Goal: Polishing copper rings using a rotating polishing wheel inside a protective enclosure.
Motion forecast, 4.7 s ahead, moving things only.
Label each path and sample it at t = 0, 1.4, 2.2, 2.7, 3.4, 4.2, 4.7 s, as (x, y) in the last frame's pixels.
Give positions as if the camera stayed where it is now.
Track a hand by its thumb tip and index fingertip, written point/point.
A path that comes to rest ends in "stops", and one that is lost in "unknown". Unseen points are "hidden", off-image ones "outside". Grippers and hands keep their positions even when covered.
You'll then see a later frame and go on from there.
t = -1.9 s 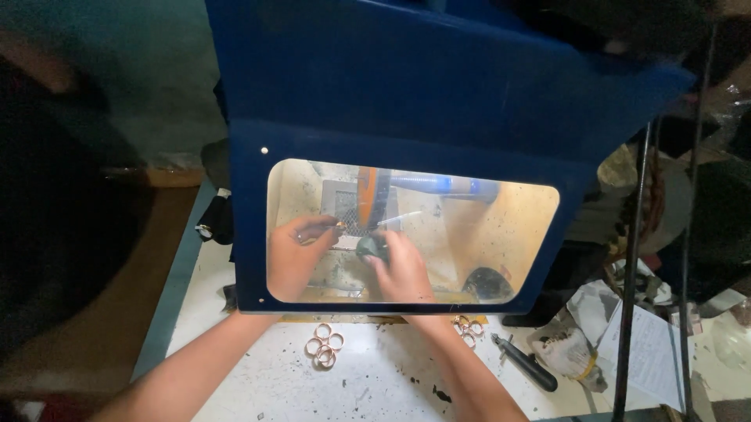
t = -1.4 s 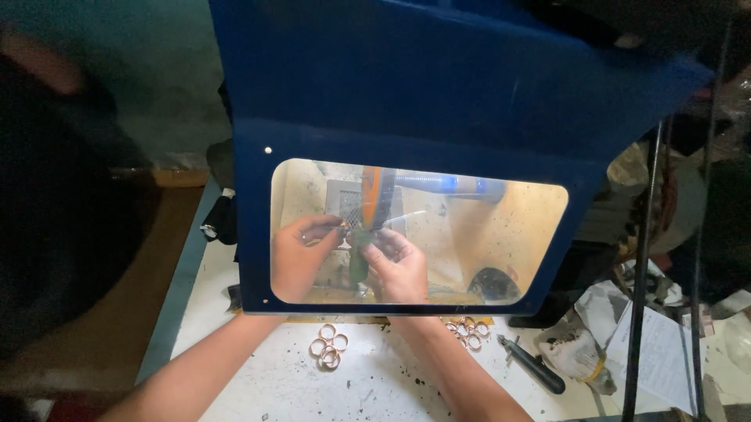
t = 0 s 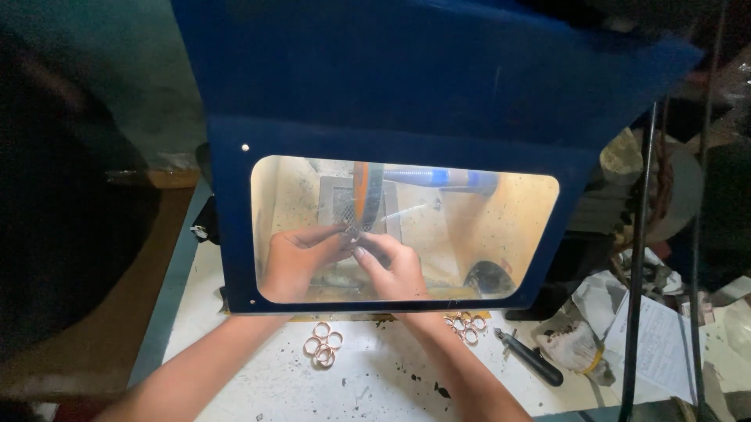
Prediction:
left hand: (352, 237)/(346, 222) (357, 237)/(353, 219) (357, 227)/(353, 221) (357, 239)/(356, 235) (358, 240)/(358, 227) (354, 222)/(351, 219) (359, 255)/(354, 226)

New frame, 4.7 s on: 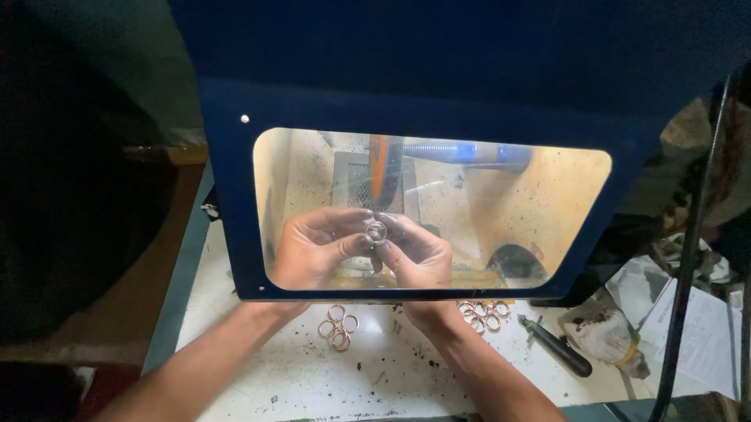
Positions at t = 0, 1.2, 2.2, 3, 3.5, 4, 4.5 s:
copper ring: (375, 231) (375, 231) (376, 222) (372, 207) (374, 207) (368, 208) (376, 231)
left hand: (373, 238)/(368, 207) (374, 236)/(365, 206) (375, 228)/(375, 207) (367, 200)/(369, 200) (371, 199)/(374, 199) (362, 207)/(359, 204) (377, 236)/(375, 218)

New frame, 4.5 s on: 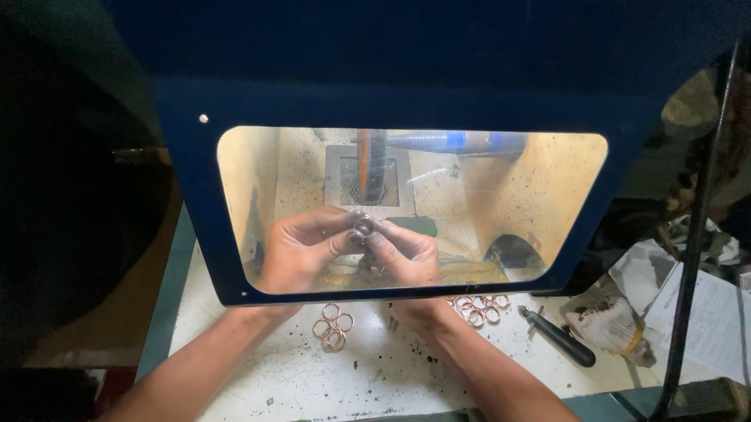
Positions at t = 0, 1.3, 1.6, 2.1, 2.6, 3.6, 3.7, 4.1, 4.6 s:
copper ring: (364, 227) (362, 225) (363, 221) (360, 209) (364, 214) (359, 210) (360, 212) (365, 208) (365, 220)
left hand: (365, 233)/(363, 214) (358, 232)/(357, 210) (362, 222)/(361, 212) (353, 205)/(350, 184) (362, 217)/(356, 215) (358, 204)/(353, 189) (361, 215)/(359, 202) (360, 208)/(354, 207) (367, 233)/(351, 210)
right hand: (364, 233)/(362, 208) (360, 240)/(355, 216) (368, 230)/(358, 213) (357, 218)/(353, 196) (373, 218)/(361, 208) (357, 221)/(352, 202) (354, 229)/(351, 210) (373, 213)/(363, 203) (367, 221)/(366, 208)

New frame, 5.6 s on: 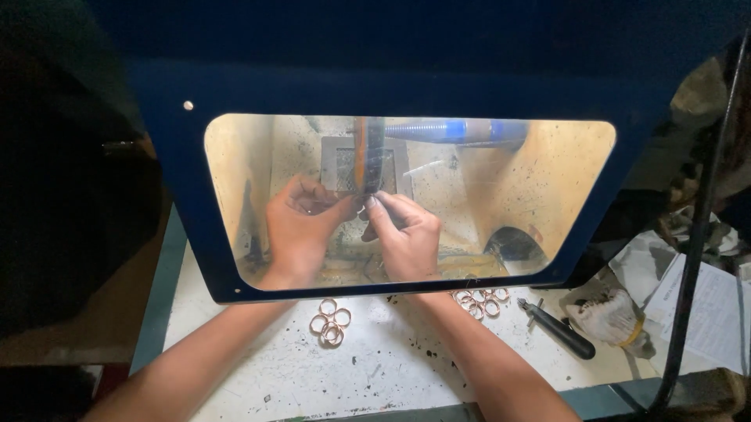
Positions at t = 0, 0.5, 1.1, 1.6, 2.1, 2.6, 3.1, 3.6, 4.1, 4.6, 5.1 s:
left hand: (356, 198)/(327, 201) (364, 203)/(337, 209) (364, 202)/(335, 210) (348, 200)/(324, 211) (355, 216)/(328, 244) (354, 204)/(336, 202) (358, 197)/(343, 196) (356, 197)/(343, 194) (356, 199)/(341, 194) (356, 197)/(339, 194) (350, 213)/(327, 220)
right hand: (370, 202)/(363, 189) (379, 201)/(375, 188) (379, 198)/(373, 187) (362, 199)/(357, 190) (362, 217)/(357, 207) (361, 211)/(358, 204) (362, 204)/(358, 201) (355, 205)/(354, 203) (359, 205)/(355, 205) (358, 207)/(354, 207) (361, 214)/(355, 211)

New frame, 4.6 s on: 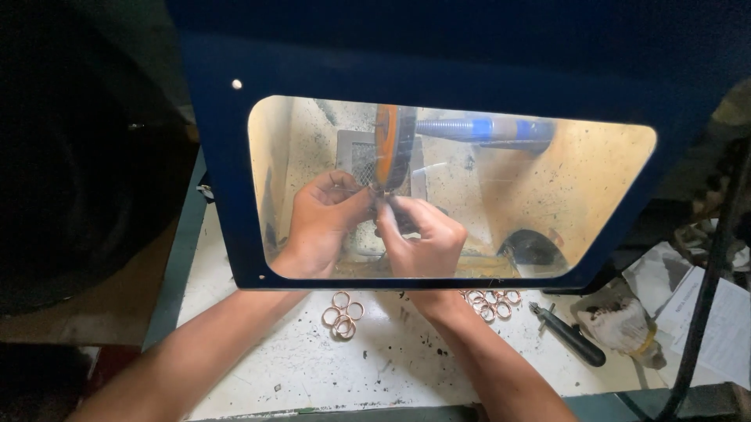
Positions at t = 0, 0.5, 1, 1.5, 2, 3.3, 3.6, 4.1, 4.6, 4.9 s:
copper ring: (381, 195) (382, 200) (384, 210) (384, 200) (380, 199) (384, 202) (384, 215) (386, 214) (384, 216) (380, 202)
left hand: (377, 191)/(360, 187) (373, 207)/(349, 212) (388, 210)/(364, 218) (379, 204)/(356, 193) (380, 195)/(366, 189) (378, 209)/(363, 202) (378, 221)/(364, 209) (381, 223)/(370, 202) (377, 220)/(369, 196) (382, 203)/(372, 180)
right hand: (381, 201)/(378, 201) (386, 208)/(380, 204) (390, 212)/(386, 206) (384, 212)/(386, 207) (375, 204)/(380, 199) (386, 210)/(383, 207) (386, 218)/(384, 216) (384, 220)/(385, 215) (378, 231)/(382, 221) (383, 205)/(384, 205)

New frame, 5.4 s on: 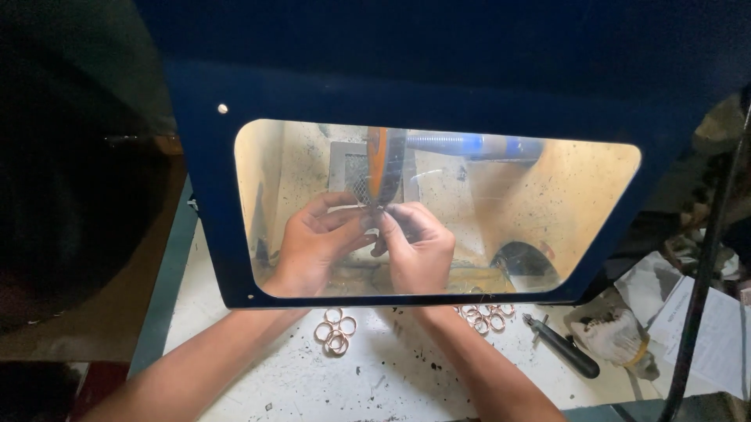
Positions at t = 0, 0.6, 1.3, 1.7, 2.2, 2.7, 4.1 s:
copper ring: (374, 212) (372, 210) (374, 224) (375, 230) (373, 224) (373, 212) (375, 218)
left hand: (374, 222)/(361, 198) (369, 221)/(355, 200) (372, 234)/(367, 213) (369, 238)/(366, 217) (372, 233)/(369, 218) (370, 211)/(372, 201) (374, 218)/(377, 212)
right hand: (380, 213)/(375, 209) (373, 212)/(369, 210) (384, 224)/(377, 223) (388, 227)/(381, 223) (377, 228)/(380, 217) (377, 212)/(378, 204) (373, 226)/(377, 222)

